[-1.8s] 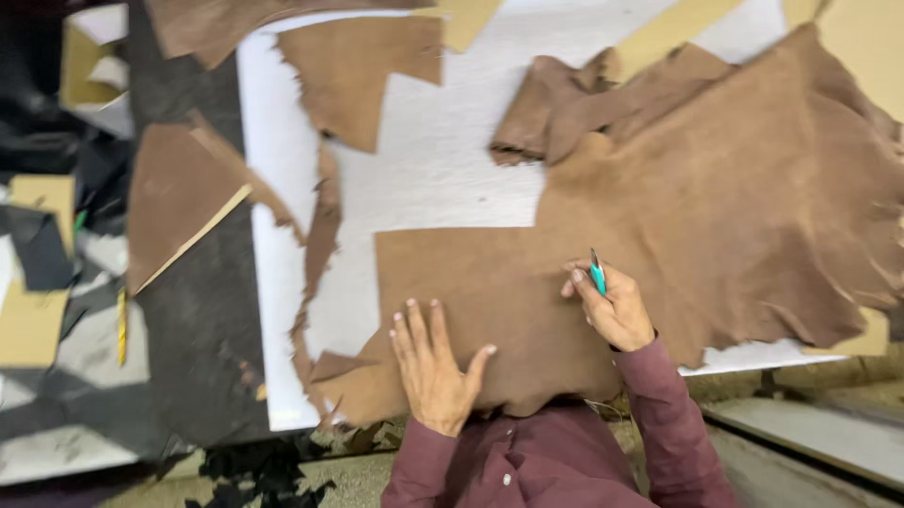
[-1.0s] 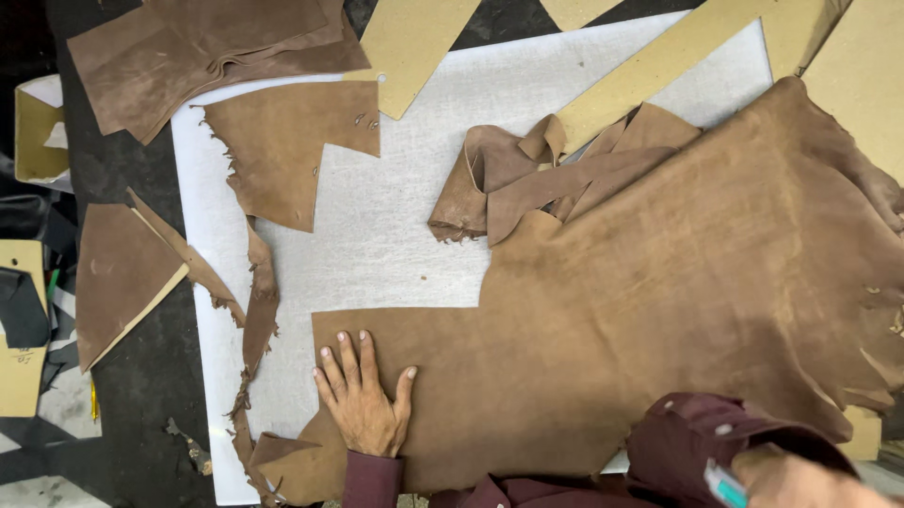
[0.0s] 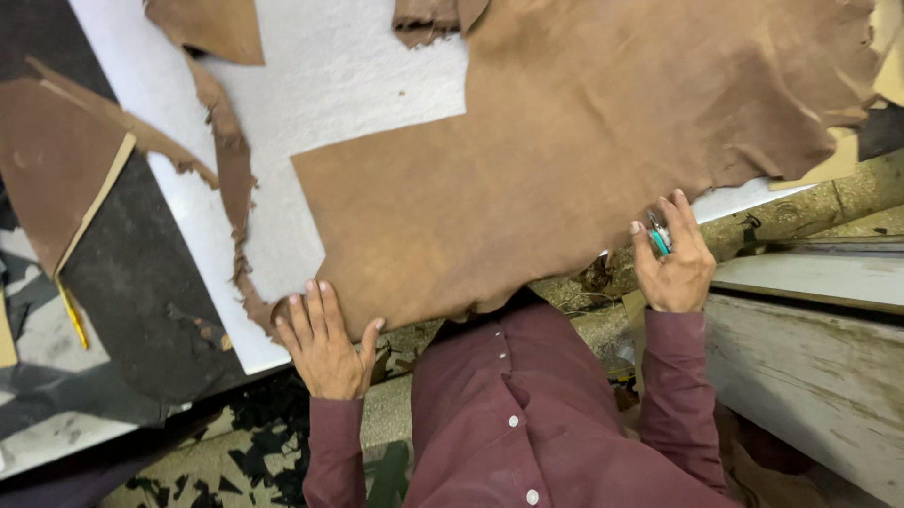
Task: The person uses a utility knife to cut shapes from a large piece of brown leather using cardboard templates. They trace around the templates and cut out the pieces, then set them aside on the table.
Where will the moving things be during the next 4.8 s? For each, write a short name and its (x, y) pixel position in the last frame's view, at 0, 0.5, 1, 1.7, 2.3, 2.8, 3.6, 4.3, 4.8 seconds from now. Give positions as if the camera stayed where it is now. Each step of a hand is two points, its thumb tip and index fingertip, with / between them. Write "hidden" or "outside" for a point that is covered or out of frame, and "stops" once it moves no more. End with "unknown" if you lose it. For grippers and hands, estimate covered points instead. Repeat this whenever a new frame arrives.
teal utility knife: (658, 238) (625, 281) (622, 280) (571, 259) (569, 264) (526, 316) (480, 282) (528, 271) (659, 268)
curved triangular cardboard template with hole: (85, 190) (85, 190) (85, 190) (85, 190) (85, 190) (44, 167) (358, 279) (401, 240) (393, 198)
dark brown triangular cut leather piece: (54, 158) (54, 158) (54, 158) (54, 158) (54, 158) (26, 151) (347, 266) (413, 237) (575, 205)
left hand: (377, 321)/(322, 287) (317, 338)/(284, 344) (312, 337)/(301, 343) (503, 440)/(507, 434) (122, 222)/outside (61, 218)/outside (295, 313)/(309, 312) (384, 291)/(389, 261) (338, 185)/(347, 166)
right hand: (637, 223)/(664, 197) (611, 267)/(626, 246) (603, 263)/(620, 252) (544, 256)/(555, 258) (539, 264)/(550, 267) (504, 302)/(515, 295) (451, 277)/(460, 249) (494, 264)/(498, 261) (632, 243)/(651, 241)

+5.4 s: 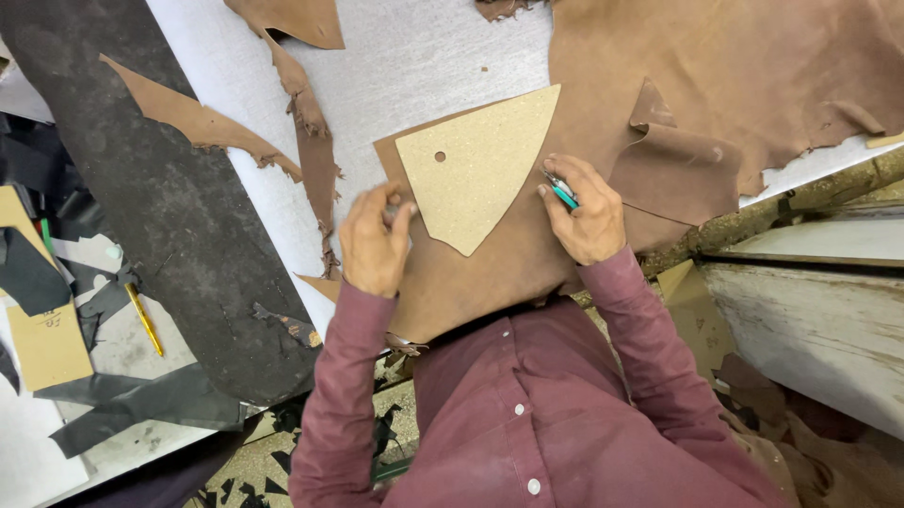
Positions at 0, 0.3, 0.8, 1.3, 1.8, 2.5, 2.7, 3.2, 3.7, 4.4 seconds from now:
teal utility knife: (562, 193) (549, 189) (542, 133) (601, 175) (595, 229) (564, 246) (581, 237) (547, 271) (569, 271) (545, 214)
curved triangular cardboard template with hole: (473, 167) (473, 166) (470, 173) (502, 169) (527, 183) (487, 195) (501, 188) (520, 163) (474, 171) (468, 173)
left hand: (410, 209)/(396, 186) (428, 242)/(407, 208) (433, 245)/(426, 221) (456, 275)/(440, 253) (444, 257)/(448, 238) (397, 148)/(400, 133) (401, 150)/(405, 134) (481, 216)/(482, 197) (419, 164)/(417, 155) (410, 172)/(390, 147)
right hand: (544, 190)/(548, 162) (532, 186)/(535, 159) (533, 161)/(518, 99) (551, 184)/(558, 177) (559, 226)/(559, 223) (532, 255)/(531, 247) (548, 234)/(550, 241) (512, 267)/(507, 257) (537, 263)/(541, 242) (535, 212)/(537, 177)

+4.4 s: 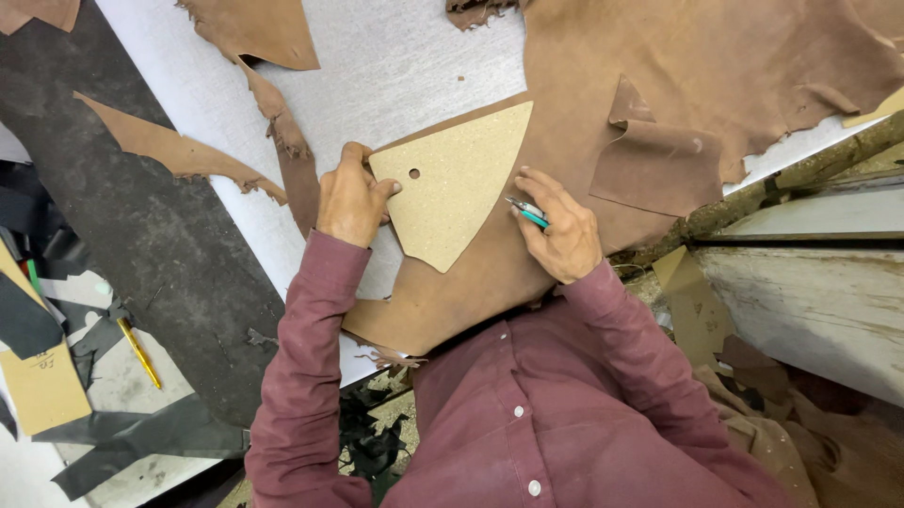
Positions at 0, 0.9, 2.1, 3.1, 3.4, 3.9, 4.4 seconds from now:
teal utility knife: (531, 214) (603, 204) (548, 257) (598, 265) (597, 269) (587, 272) (602, 258)
curved triangular cardboard template with hole: (452, 179) (526, 169) (483, 198) (469, 200) (495, 258) (512, 266) (518, 242)
left hand: (394, 183)/(372, 160) (429, 237)/(403, 212) (387, 202)/(383, 171) (436, 258)/(442, 238) (433, 269)/(446, 250) (445, 273)/(447, 254) (483, 299)/(484, 275)
right hand: (521, 214)/(520, 179) (560, 210)/(556, 200) (520, 262)/(515, 264) (558, 268)/(555, 254) (565, 270)/(557, 252) (550, 276)/(544, 268) (575, 257)/(577, 238)

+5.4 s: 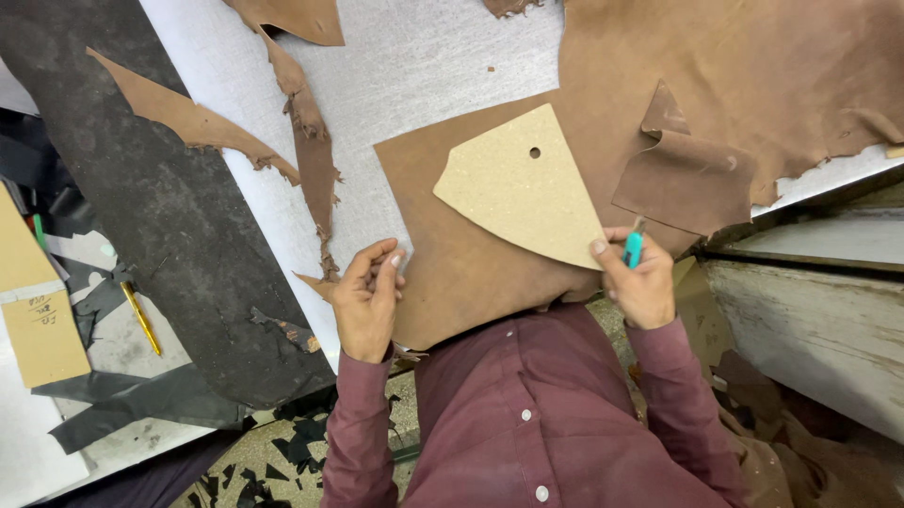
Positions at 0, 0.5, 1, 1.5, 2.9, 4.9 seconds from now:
teal utility knife: (633, 248) (565, 261) (550, 264) (552, 258) (557, 280) (572, 249)
curved triangular cardboard template with hole: (523, 185) (479, 185) (473, 184) stops
left hand: (395, 259)/(393, 243) (391, 203)/(389, 177) (386, 181)/(387, 160) (387, 185)/(392, 172) (425, 203)/(443, 167) (751, 502)/(823, 458)
right hand: (597, 244)/(598, 237) (538, 256)/(554, 238) (525, 258)/(541, 235) (525, 257)/(543, 243) (530, 281)/(550, 243) (553, 253)/(556, 219)

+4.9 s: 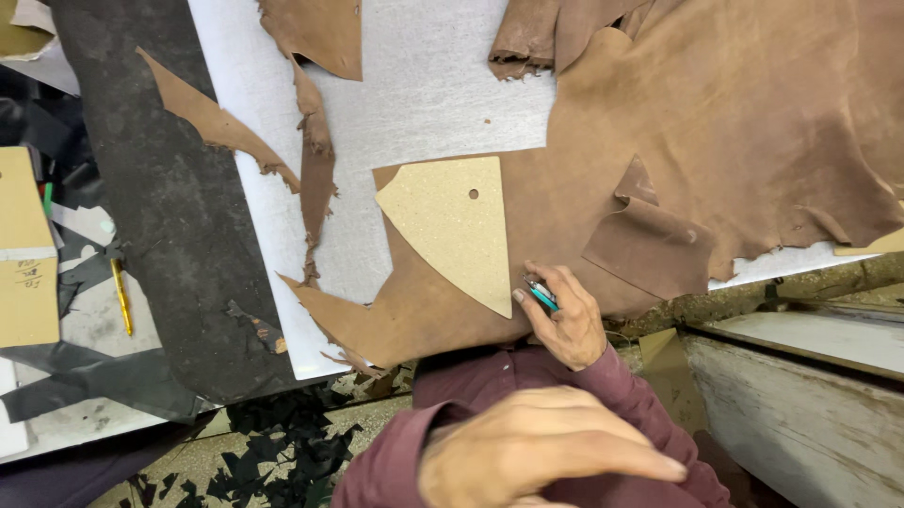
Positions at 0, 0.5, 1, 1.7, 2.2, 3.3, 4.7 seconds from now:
teal utility knife: (541, 295) (530, 287) (548, 291) (525, 290) (541, 283) (566, 312) (547, 266)
curved triangular cardboard template with hole: (455, 223) (455, 223) (455, 223) (455, 223) (466, 217) (499, 248) (487, 215)
right hand: (523, 296)/(530, 265) (508, 277)/(525, 253) (522, 272)/(540, 260) (506, 282)/(532, 260) (503, 281)/(536, 273) (525, 307)/(531, 307) (507, 268)/(511, 264)

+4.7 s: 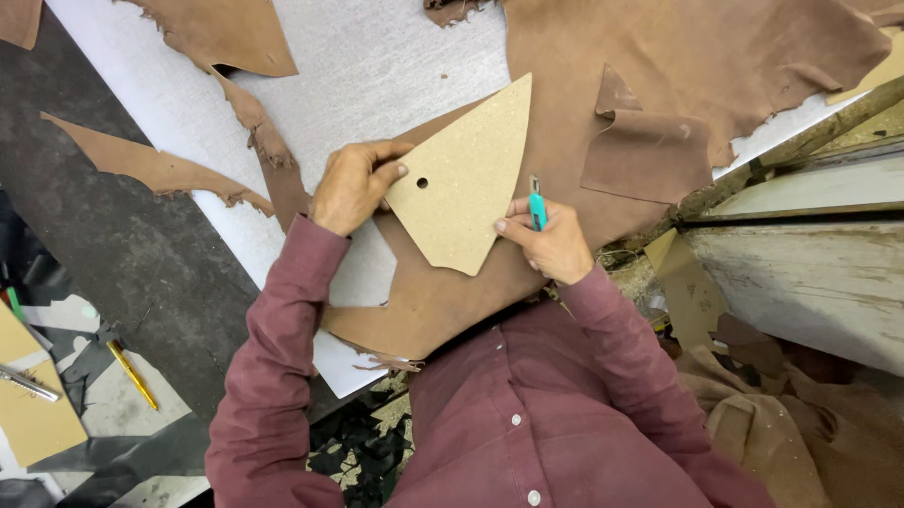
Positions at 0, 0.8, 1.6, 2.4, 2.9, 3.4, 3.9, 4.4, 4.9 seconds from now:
teal utility knife: (538, 209) (502, 211) (476, 176) (508, 205) (504, 208) (503, 213) (508, 208) (506, 208) (492, 214)
curved triangular cardboard template with hole: (463, 176) (449, 178) (425, 160) (439, 176) (439, 175) (436, 176) (438, 175) (437, 176) (429, 179)
left hand: (402, 168)/(407, 147) (380, 181)/(384, 145) (358, 180)/(368, 151) (357, 176)/(361, 161) (356, 169)/(360, 160) (351, 170)/(357, 163) (352, 169)/(361, 163) (353, 169)/(360, 160) (343, 176)/(351, 165)
right hand: (500, 223)/(502, 218) (475, 226)/(486, 233) (448, 202)/(455, 206) (487, 215)/(494, 178) (480, 221)/(490, 183) (479, 222)/(489, 183) (484, 215)/(491, 181) (484, 214)/(492, 179) (477, 216)/(485, 183)

